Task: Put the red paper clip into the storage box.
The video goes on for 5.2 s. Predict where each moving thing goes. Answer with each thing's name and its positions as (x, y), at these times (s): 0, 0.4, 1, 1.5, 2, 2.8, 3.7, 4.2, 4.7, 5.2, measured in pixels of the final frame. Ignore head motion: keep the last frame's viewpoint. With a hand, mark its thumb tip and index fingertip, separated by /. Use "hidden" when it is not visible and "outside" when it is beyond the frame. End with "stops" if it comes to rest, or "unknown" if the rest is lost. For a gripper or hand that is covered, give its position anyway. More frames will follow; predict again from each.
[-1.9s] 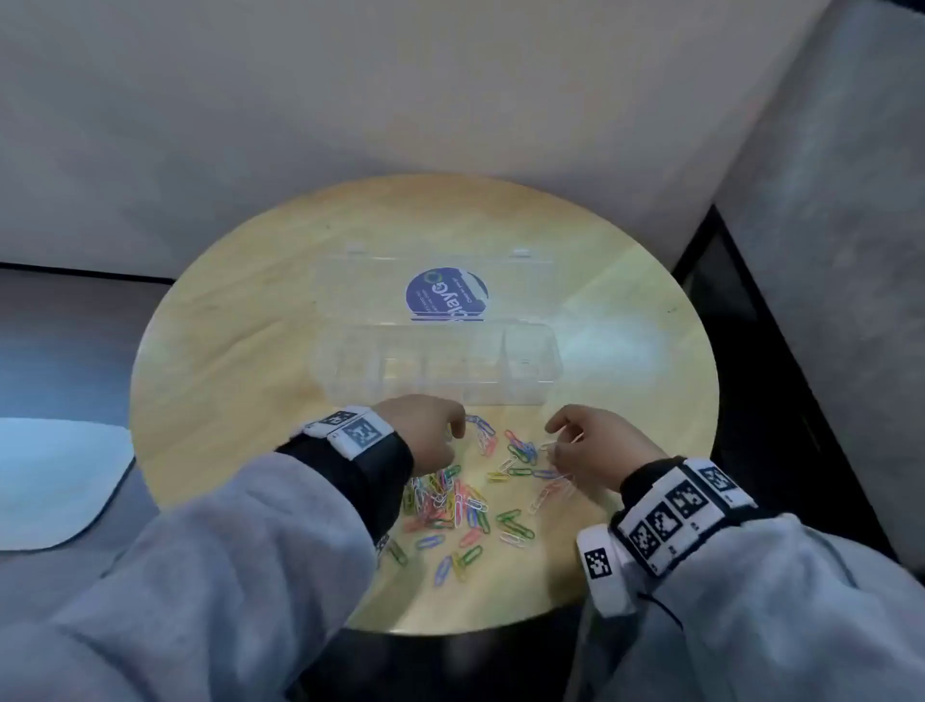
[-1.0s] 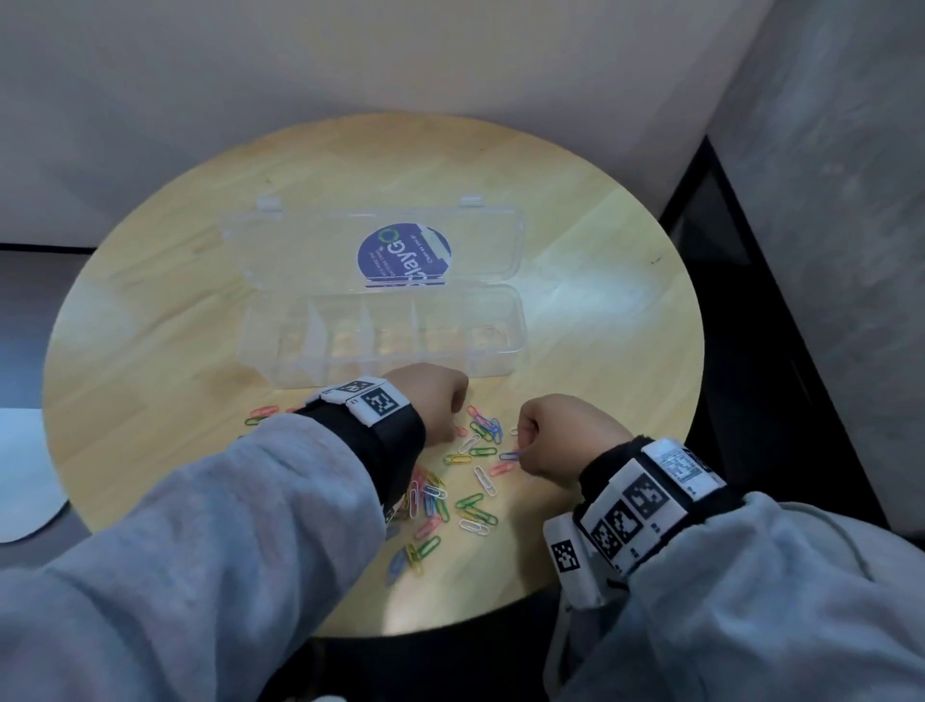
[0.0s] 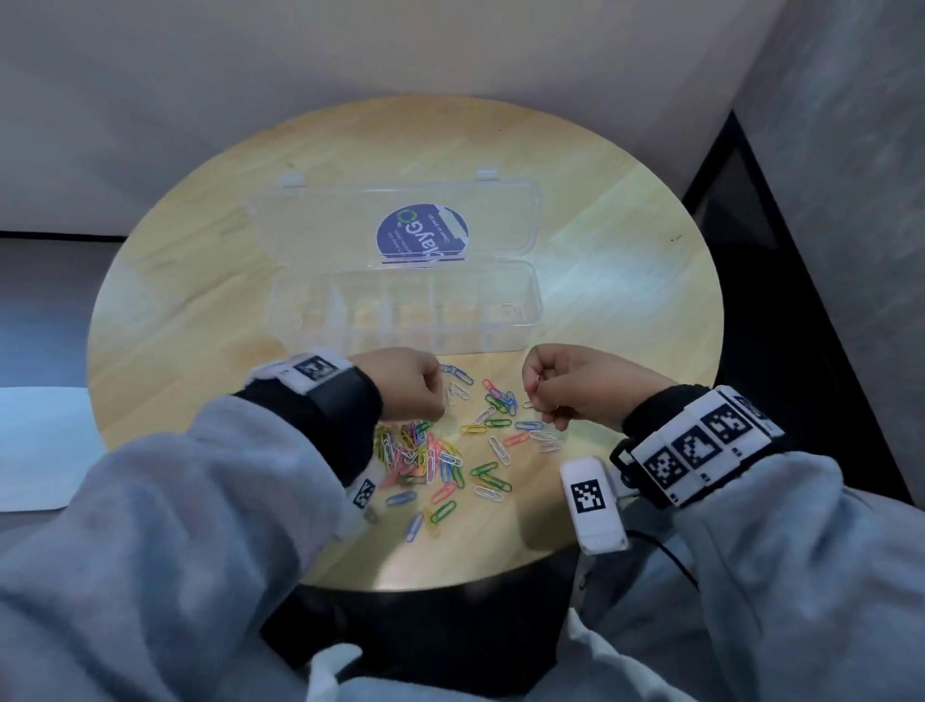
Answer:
bunch of red paper clips: (532, 401) (528, 402) (522, 403) (518, 404) hidden hidden (492, 418) (486, 410) (480, 402) (474, 394)
left hand: (436, 406)/(441, 402) (442, 440)/(446, 428) (456, 449)/(440, 434) (454, 412)/(444, 408) (406, 355)/(403, 357) (431, 420)/(441, 422) (403, 383)/(399, 389) (402, 453)/(396, 443) (409, 464)/(408, 456) (415, 432)/(400, 429)
right hand: (541, 398)/(534, 391) (536, 428)/(525, 427) (531, 432)/(516, 436) (525, 405)/(527, 400) (511, 372)/(502, 380) (498, 397)/(493, 401) (479, 402)/(466, 408) (444, 489)/(442, 468) (459, 471)/(450, 478) (477, 401)/(490, 394)

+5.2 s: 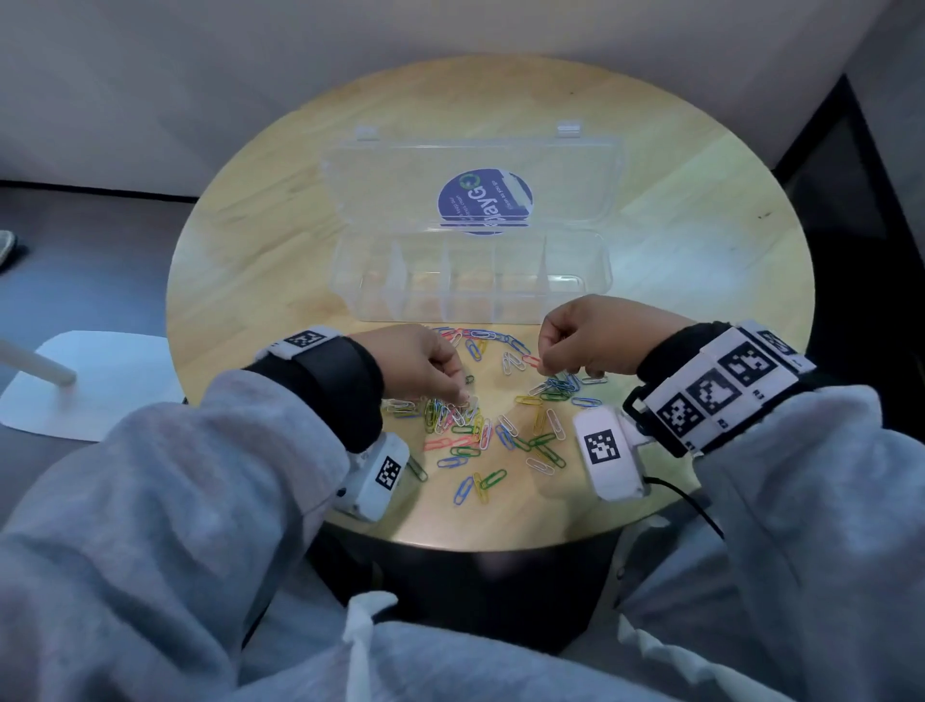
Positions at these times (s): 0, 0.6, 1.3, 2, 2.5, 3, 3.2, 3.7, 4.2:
bunch of red paper clips: hidden hidden hidden hidden hidden hidden hidden (465, 325) (522, 264)
bunch of red paper clips: (535, 362) (531, 355) hidden hidden hidden hidden hidden (595, 297) (626, 261)
left hand: (470, 397)/(456, 392) (494, 405)/(490, 395) (431, 346)/(423, 330) (463, 434)/(456, 424) (464, 430)/(462, 428) (463, 393)/(459, 395) (456, 391)/(461, 392) (470, 301)/(476, 306) (546, 204)/(563, 232)
right hand: (537, 370)/(552, 363) (545, 358)/(527, 362) (515, 419)/(503, 419) (505, 424)/(511, 415) (513, 417)/(505, 415) (516, 417)/(513, 421) (523, 414)/(527, 414) (574, 280)/(544, 266) (626, 243)/(609, 222)

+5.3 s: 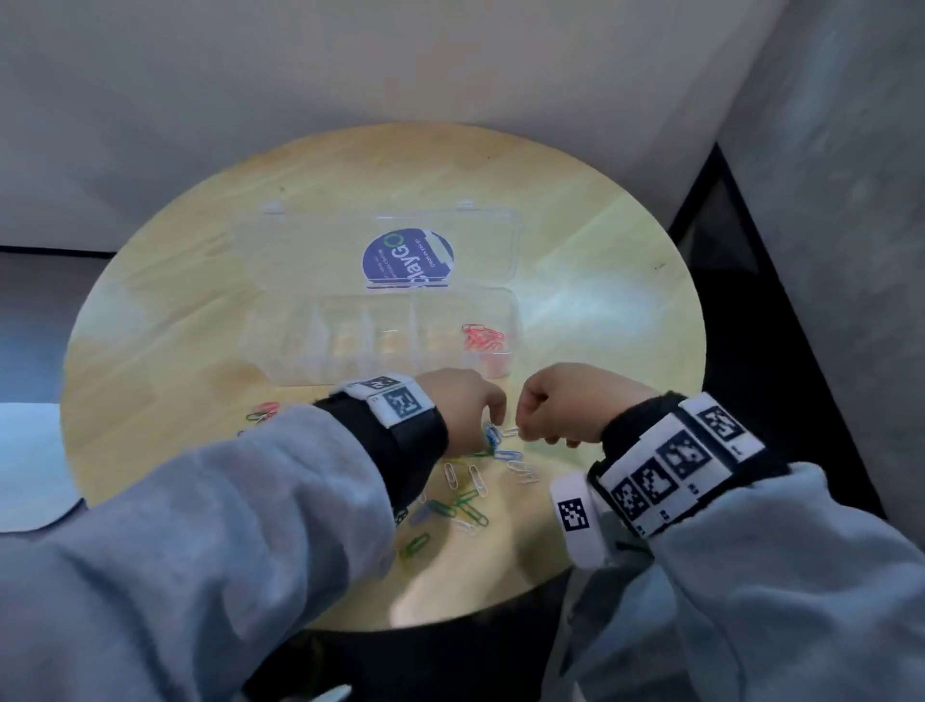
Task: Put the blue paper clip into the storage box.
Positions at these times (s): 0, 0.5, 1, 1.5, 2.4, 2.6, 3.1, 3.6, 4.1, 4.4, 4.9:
left hand: (492, 433)/(504, 416) (483, 432)/(485, 423) (476, 430)/(474, 423) (431, 402)/(427, 398) (432, 511)/(427, 490) (437, 505)/(430, 487) (433, 502)/(427, 488) (407, 466)/(407, 466) (378, 396)/(364, 378) (380, 423)/(375, 418) (397, 430)/(385, 428)
right hand: (520, 429)/(520, 430) (513, 451)/(509, 448) (524, 439)/(521, 441) (513, 406)/(500, 418) (479, 447)/(488, 440) (482, 435)/(489, 434) (493, 409)/(488, 414) (490, 403)/(473, 414) (449, 412)/(436, 405) (459, 409)/(452, 413) (469, 414)/(467, 419)

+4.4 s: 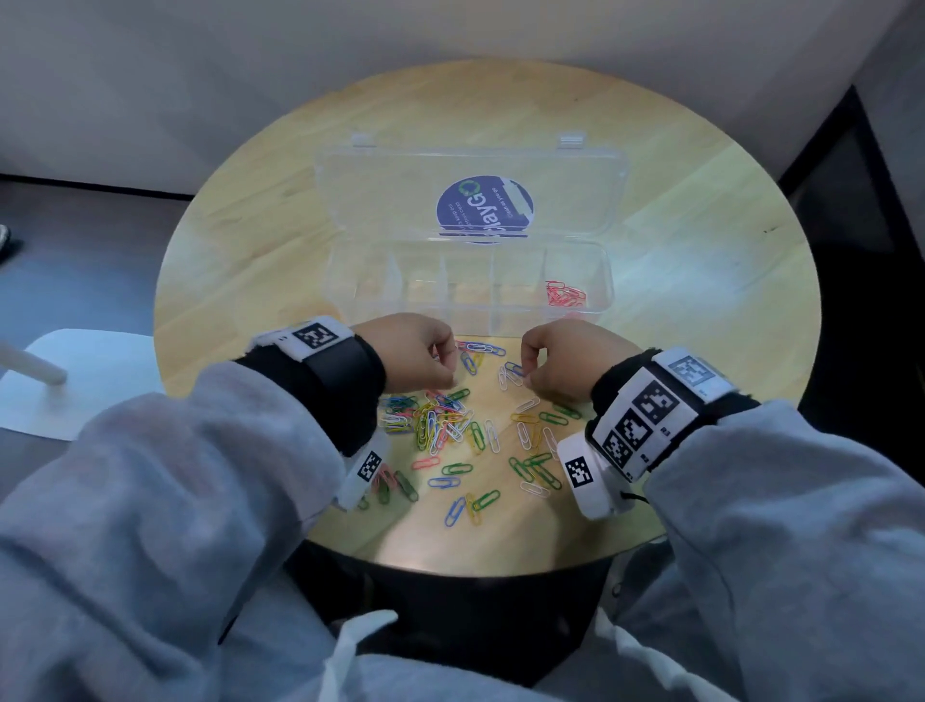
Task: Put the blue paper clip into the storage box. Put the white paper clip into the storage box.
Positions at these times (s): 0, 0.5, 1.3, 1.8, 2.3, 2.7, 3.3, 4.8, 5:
bunch of blue paper clips: hidden hidden hidden hidden hidden hidden (458, 296) (503, 293) (503, 293)
bunch of blue paper clips: hidden hidden hidden hidden (554, 368) (561, 348) (551, 287) (524, 314) (524, 314)
left hand: (456, 375)/(452, 370) (471, 384)/(457, 381) (456, 405)/(447, 397) (449, 397)/(453, 388) (462, 404)/(464, 396) (450, 404)/(448, 403) (465, 285)/(498, 275) (490, 376)/(518, 372) (494, 372)/(505, 369)
right hand: (536, 369)/(529, 373) (546, 375)/(545, 380) (533, 384)/(539, 390) (545, 368)/(519, 372) (545, 360)/(528, 370) (554, 341)/(536, 346) (565, 300)/(529, 269) (600, 448)/(590, 400) (594, 421)/(591, 402)

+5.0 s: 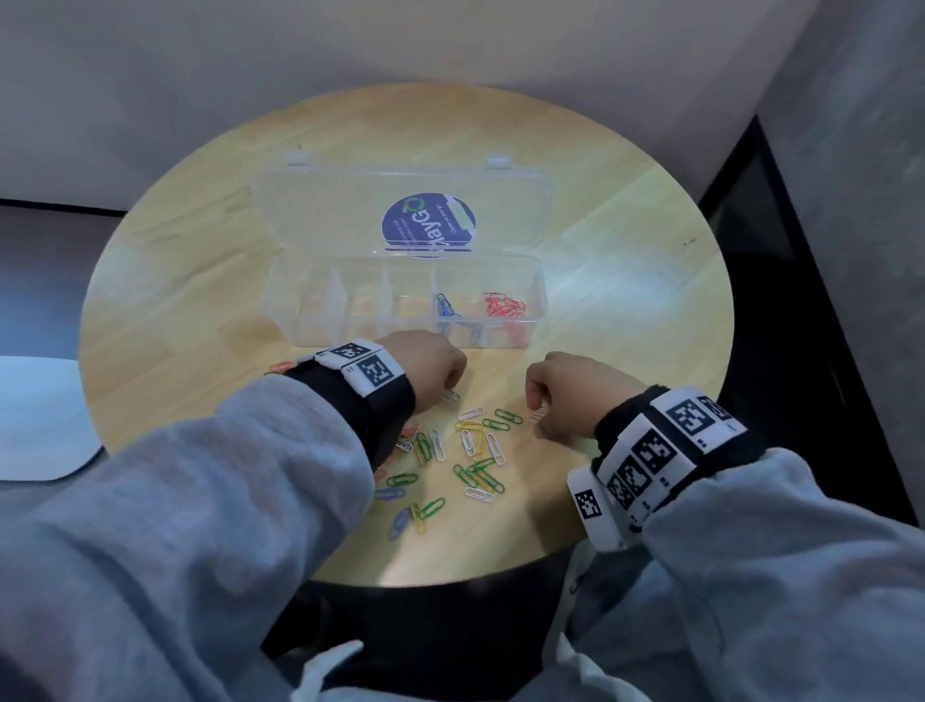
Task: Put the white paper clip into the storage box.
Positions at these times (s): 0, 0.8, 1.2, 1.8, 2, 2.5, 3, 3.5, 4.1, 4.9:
bunch of white paper clips: hidden hidden (449, 392) (419, 400) (422, 409) (430, 429) (437, 448) hidden hidden (460, 446)
left hand: (438, 382)/(450, 378) (451, 396)/(444, 390) (447, 396)/(458, 395) (430, 394)/(449, 406) (445, 409)/(440, 404) (439, 446)/(450, 436) (436, 449)/(437, 440) (438, 419)/(444, 408) (458, 436)/(458, 417) (467, 443)/(468, 439)
right hand: (535, 424)/(531, 406) (554, 418)/(545, 420) (540, 417)/(527, 415) (525, 387)/(515, 402) (503, 395)/(507, 401) (472, 418)/(461, 406) (483, 417)/(479, 417) (511, 408)/(496, 407) (483, 454)/(516, 439) (498, 441)/(504, 439)

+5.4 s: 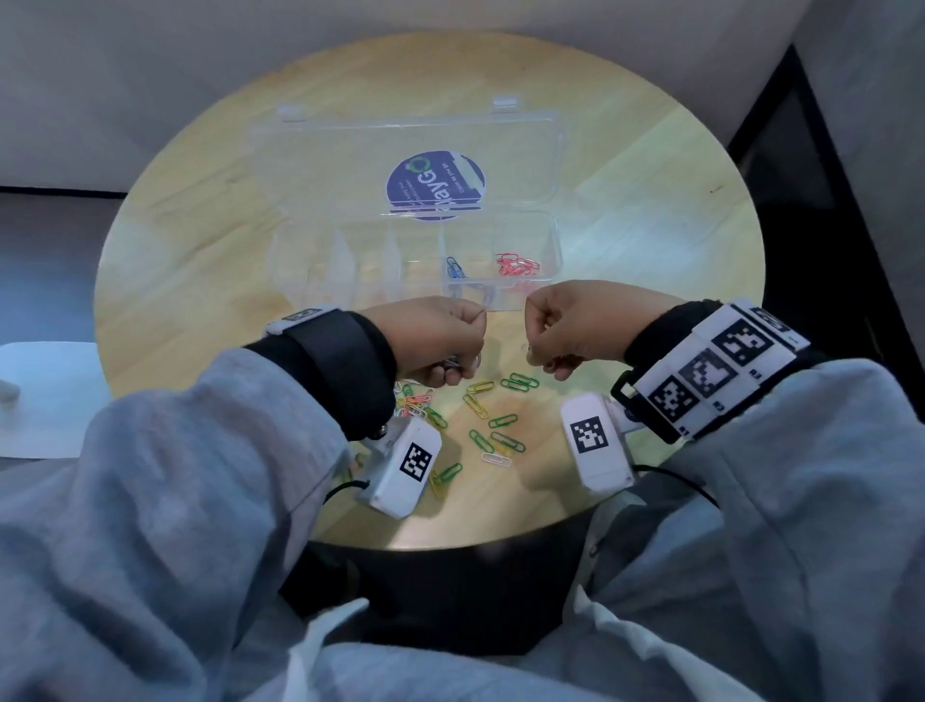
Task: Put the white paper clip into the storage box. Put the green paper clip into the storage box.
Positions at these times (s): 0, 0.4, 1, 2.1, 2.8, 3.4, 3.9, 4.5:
bunch of white paper clips: (452, 362) hidden hidden hidden hidden (416, 268) stops
bunch of white paper clips: hidden hidden hidden (445, 248) (434, 260) (425, 270) stops
green paper clip: (525, 379) (525, 379) (525, 379) (525, 379) (525, 379) (520, 378) (513, 388) (533, 346)
left hand: (456, 356)/(464, 344) (505, 427)/(503, 420) (500, 453)/(504, 445) (407, 261)/(393, 260) (425, 267)/(436, 260) (477, 417)/(499, 409) (475, 436)/(482, 428) (464, 392)/(492, 373)
right hand: (531, 359)/(535, 346) (550, 358)/(541, 374) (531, 361)/(546, 362) (457, 263)/(428, 229) (472, 261)/(450, 258) (518, 385)/(530, 369) (530, 378)/(526, 379) (535, 348)/(516, 352)

